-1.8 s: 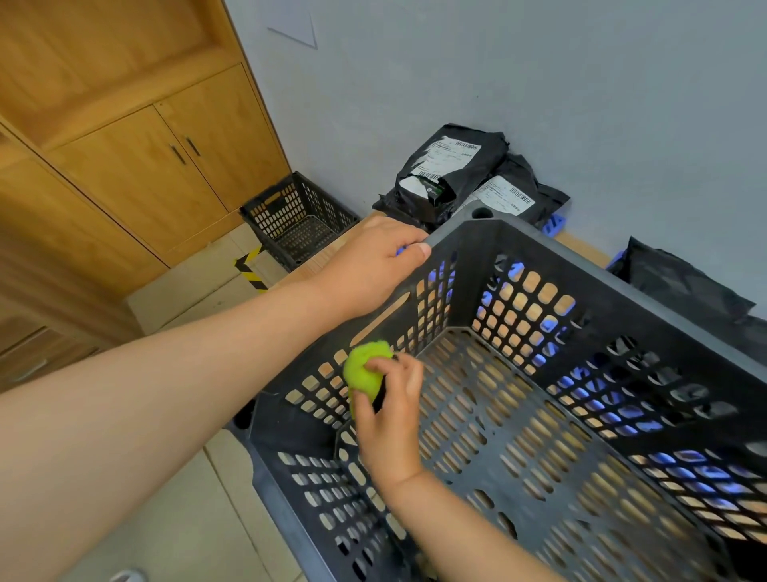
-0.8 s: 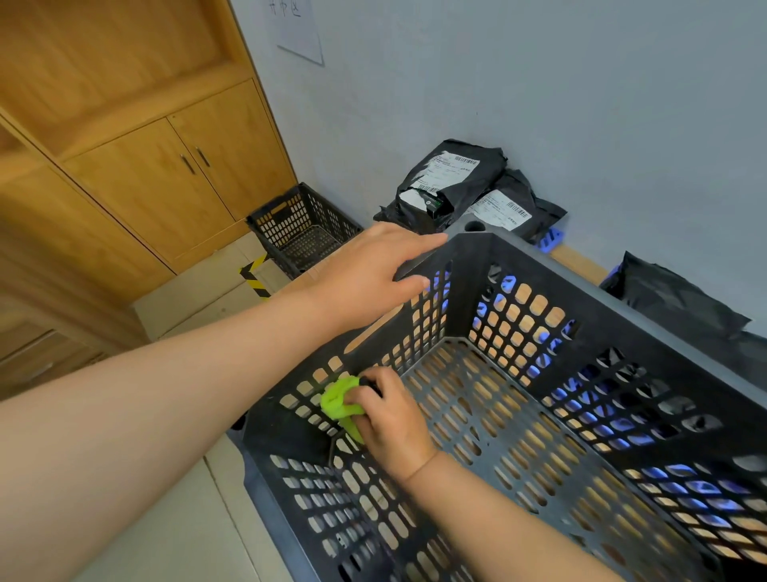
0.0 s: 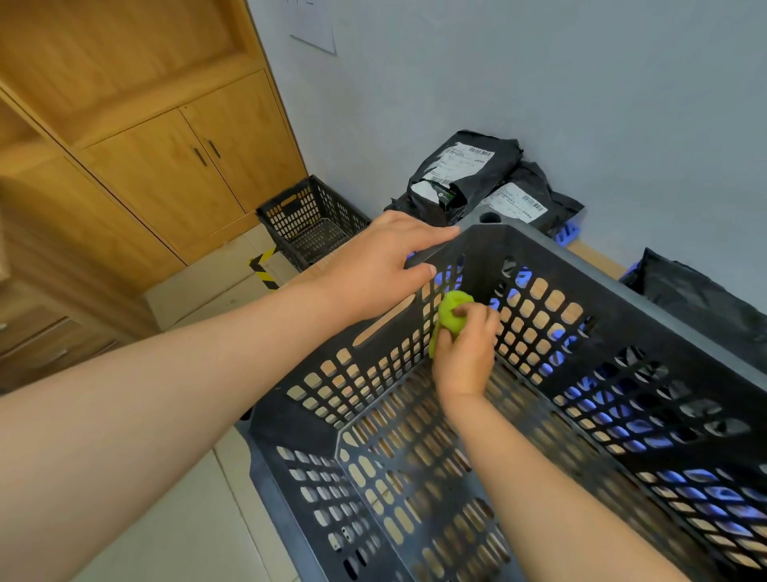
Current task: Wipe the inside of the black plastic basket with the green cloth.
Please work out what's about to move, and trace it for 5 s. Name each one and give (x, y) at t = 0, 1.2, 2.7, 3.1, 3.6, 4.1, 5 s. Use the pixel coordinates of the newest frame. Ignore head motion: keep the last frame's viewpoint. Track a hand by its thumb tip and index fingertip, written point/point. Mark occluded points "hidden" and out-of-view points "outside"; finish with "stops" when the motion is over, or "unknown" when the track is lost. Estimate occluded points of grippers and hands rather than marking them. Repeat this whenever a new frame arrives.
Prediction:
green cloth with black trim: (453, 314) (447, 339) (383, 405) (451, 351) (436, 357) (363, 445) (334, 470)
large black plastic basket: (515, 442) (515, 431) (517, 436) (519, 430) (519, 434) (525, 447) (515, 473)
right hand: (445, 328)/(457, 311) (458, 341)/(461, 323) (395, 413)/(387, 390) (463, 348)/(474, 328) (438, 377)/(440, 353) (386, 463)/(357, 439) (330, 466)/(322, 435)

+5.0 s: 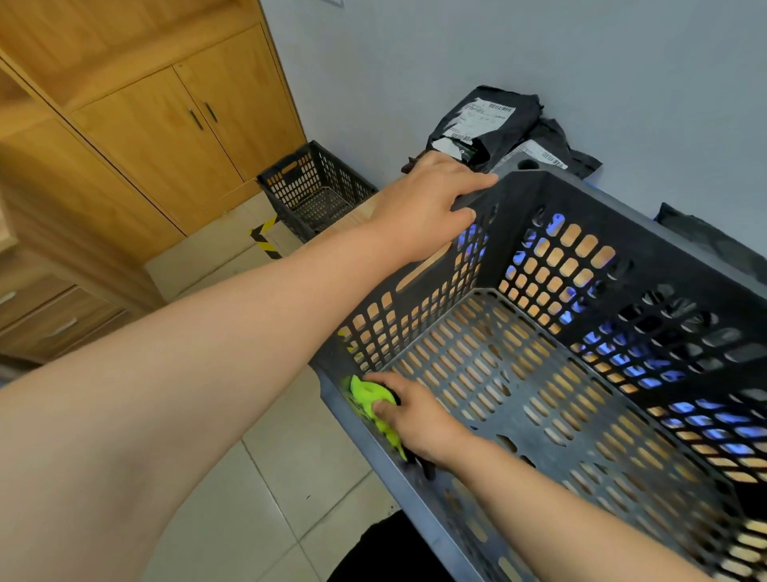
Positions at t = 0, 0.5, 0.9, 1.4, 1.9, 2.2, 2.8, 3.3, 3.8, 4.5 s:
green cloth with black trim: (375, 407) (371, 413) (389, 428) (398, 435) (414, 456) (444, 494) (434, 479) (428, 470) (457, 507) (476, 533)
large black plastic basket: (551, 396) (563, 410) (568, 417) (569, 410) (573, 417) (574, 429) (572, 422) (571, 422) (578, 442) (568, 437)
left hand: (469, 204)/(492, 167) (469, 203)/(494, 165) (461, 202)/(489, 165) (451, 220)/(490, 158) (474, 227)/(489, 172) (486, 225)/(499, 169) (484, 225)/(496, 168) (485, 226)/(499, 170) (581, 263)/(630, 201) (612, 296)/(683, 235)
right hand: (372, 403)/(361, 377) (357, 404)/(343, 366) (384, 430)/(370, 387) (401, 435)/(391, 406) (412, 451)/(395, 413) (434, 489)/(411, 430) (431, 479)/(416, 435) (439, 481)/(417, 442) (455, 510)/(427, 452) (470, 522)/(448, 467)

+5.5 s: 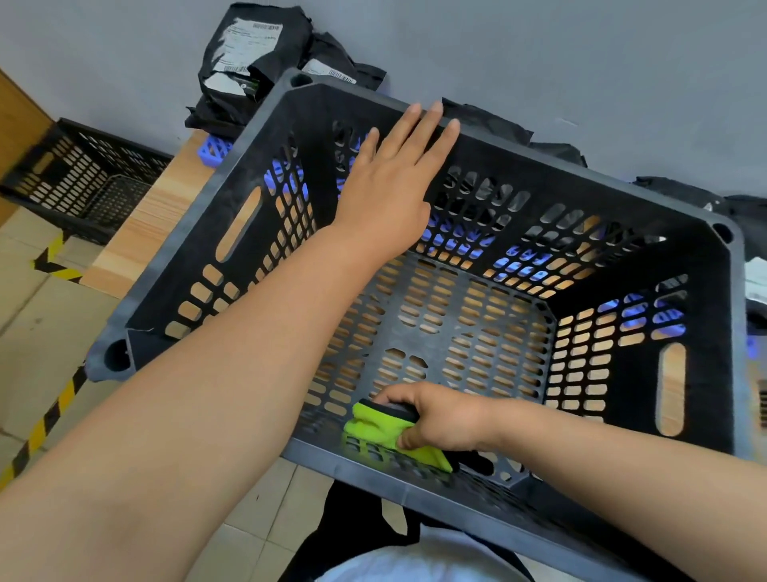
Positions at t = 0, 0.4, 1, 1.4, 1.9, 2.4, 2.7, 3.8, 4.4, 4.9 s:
green cloth with black trim: (388, 431) (447, 466) (435, 453) (429, 442) (465, 466) (556, 509) (484, 476) (555, 493) (547, 500) (411, 444)
left hand: (414, 193)/(448, 116) (417, 195)/(451, 115) (423, 198)/(449, 119) (426, 198)/(453, 118) (427, 196)/(455, 118) (433, 196)/(454, 117) (428, 195)/(451, 117) stops
right hand: (391, 442)/(368, 414) (454, 483)/(419, 452) (437, 459)/(428, 452) (440, 458)/(415, 424) (484, 479)/(453, 469) (560, 527)/(513, 496) (493, 485)/(474, 476) (579, 506)/(523, 451) (557, 514)/(534, 483) (421, 443)/(392, 408)

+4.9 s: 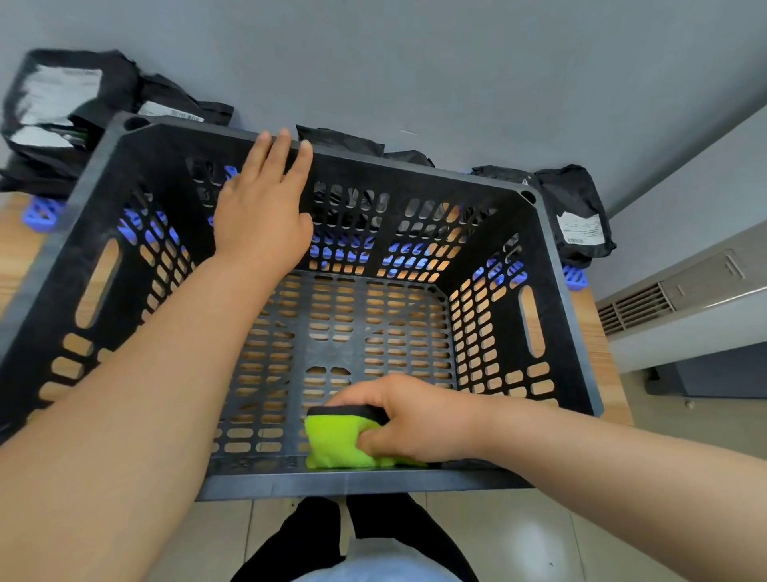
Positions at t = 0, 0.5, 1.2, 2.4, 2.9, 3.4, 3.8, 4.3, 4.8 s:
green cloth with black trim: (344, 439) (448, 442) (344, 445) (424, 448) (344, 444) (321, 442) (306, 447) (233, 446) (193, 441)
large black plastic basket: (328, 334) (326, 332) (325, 332) (325, 331) (335, 329) (343, 328) (341, 323) (301, 316) (300, 320)
left hand: (298, 206)/(301, 136) (298, 206)/(300, 134) (298, 203)/(300, 132) (298, 203)/(298, 133) (293, 208)/(296, 131) (280, 205)/(289, 127) (142, 206)/(138, 125) (139, 193)/(126, 134) (137, 191)/(132, 147)
right hand: (352, 435)/(318, 414) (462, 423)/(432, 417) (334, 443)/(342, 428) (442, 432)/(429, 434) (344, 430)/(329, 437) (350, 427)/(299, 432) (317, 443)/(303, 442) (234, 426)/(204, 449) (214, 443)/(175, 445)

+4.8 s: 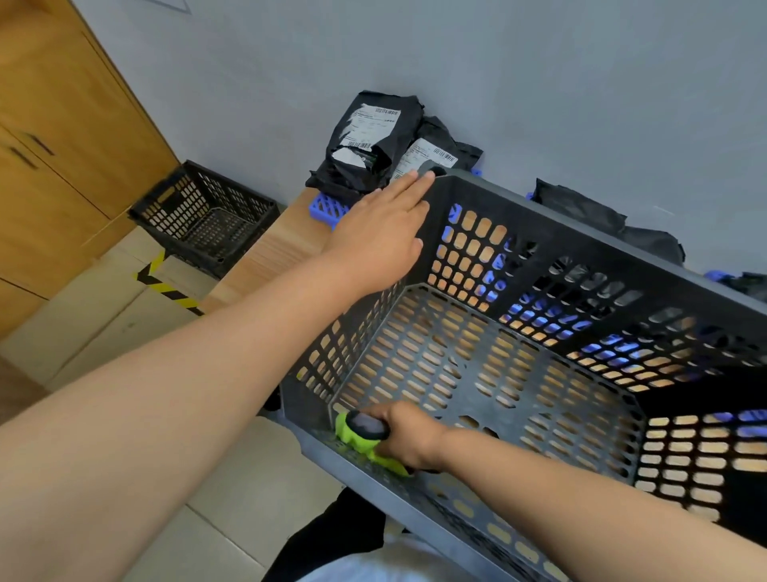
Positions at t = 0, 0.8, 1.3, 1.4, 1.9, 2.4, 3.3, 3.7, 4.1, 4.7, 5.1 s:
green cloth with black trim: (366, 437) (377, 445) (358, 436) (377, 446) (467, 502) (367, 439) (465, 505) (380, 445) (349, 432) (523, 551) (639, 532)
large black plastic basket: (503, 386) (503, 379) (506, 386) (506, 384) (506, 386) (507, 382) (505, 391) (506, 394) (502, 395) (506, 403) (522, 402)
left hand: (419, 230)/(425, 193) (416, 228)/(416, 209) (417, 228)/(416, 211) (417, 228)/(415, 213) (416, 227)/(413, 215) (417, 226)/(414, 213) (417, 226)/(412, 213) (418, 228)/(410, 220) (418, 226)/(410, 219) (425, 230)/(417, 217) (547, 307)/(549, 273)
right hand: (380, 448)/(352, 432) (393, 449)/(359, 424) (377, 450)/(345, 424) (393, 459)/(360, 436) (480, 529)/(446, 493) (366, 444)/(344, 420) (483, 539)/(454, 506) (365, 452)/(348, 426) (352, 449)/(317, 416) (536, 567)/(498, 551) (651, 512)/(599, 458)

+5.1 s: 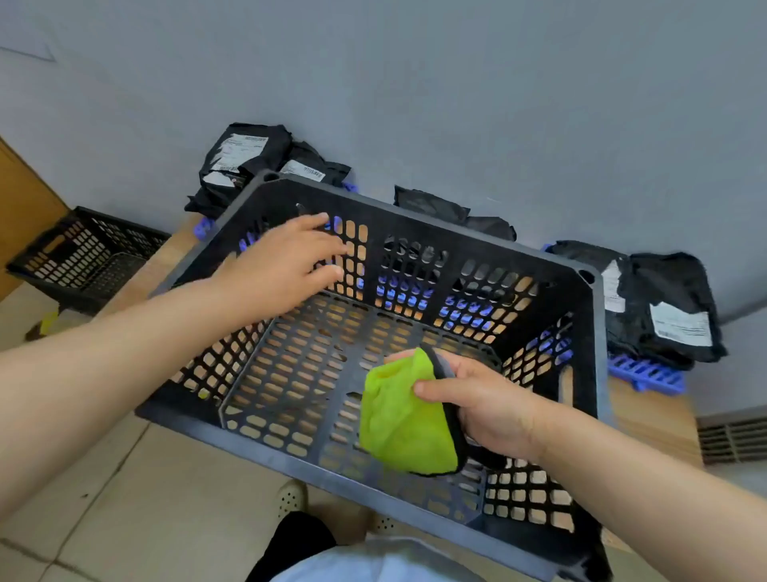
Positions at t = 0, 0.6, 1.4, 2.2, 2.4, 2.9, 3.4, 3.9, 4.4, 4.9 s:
green cloth with black trim: (407, 414) (458, 329) (498, 371) (516, 356) (532, 351) (534, 348) (564, 324) (549, 350) (508, 390) (555, 365)
large black plastic basket: (372, 362) (372, 362) (389, 347) stops
left hand: (343, 265)/(351, 242) (463, 323)/(458, 306) (506, 361)/(489, 342) (510, 338)/(515, 338) (528, 330)/(537, 326) (547, 332)/(514, 320) (574, 315)/(560, 299) (549, 344)/(552, 316) (509, 382)/(513, 370) (562, 367)/(569, 348)
right hand: (408, 395)/(383, 370) (487, 312)/(493, 287) (547, 253)/(533, 250) (574, 249)/(549, 249) (574, 250)/(551, 251) (574, 249)/(551, 250) (583, 250)/(556, 250) stops

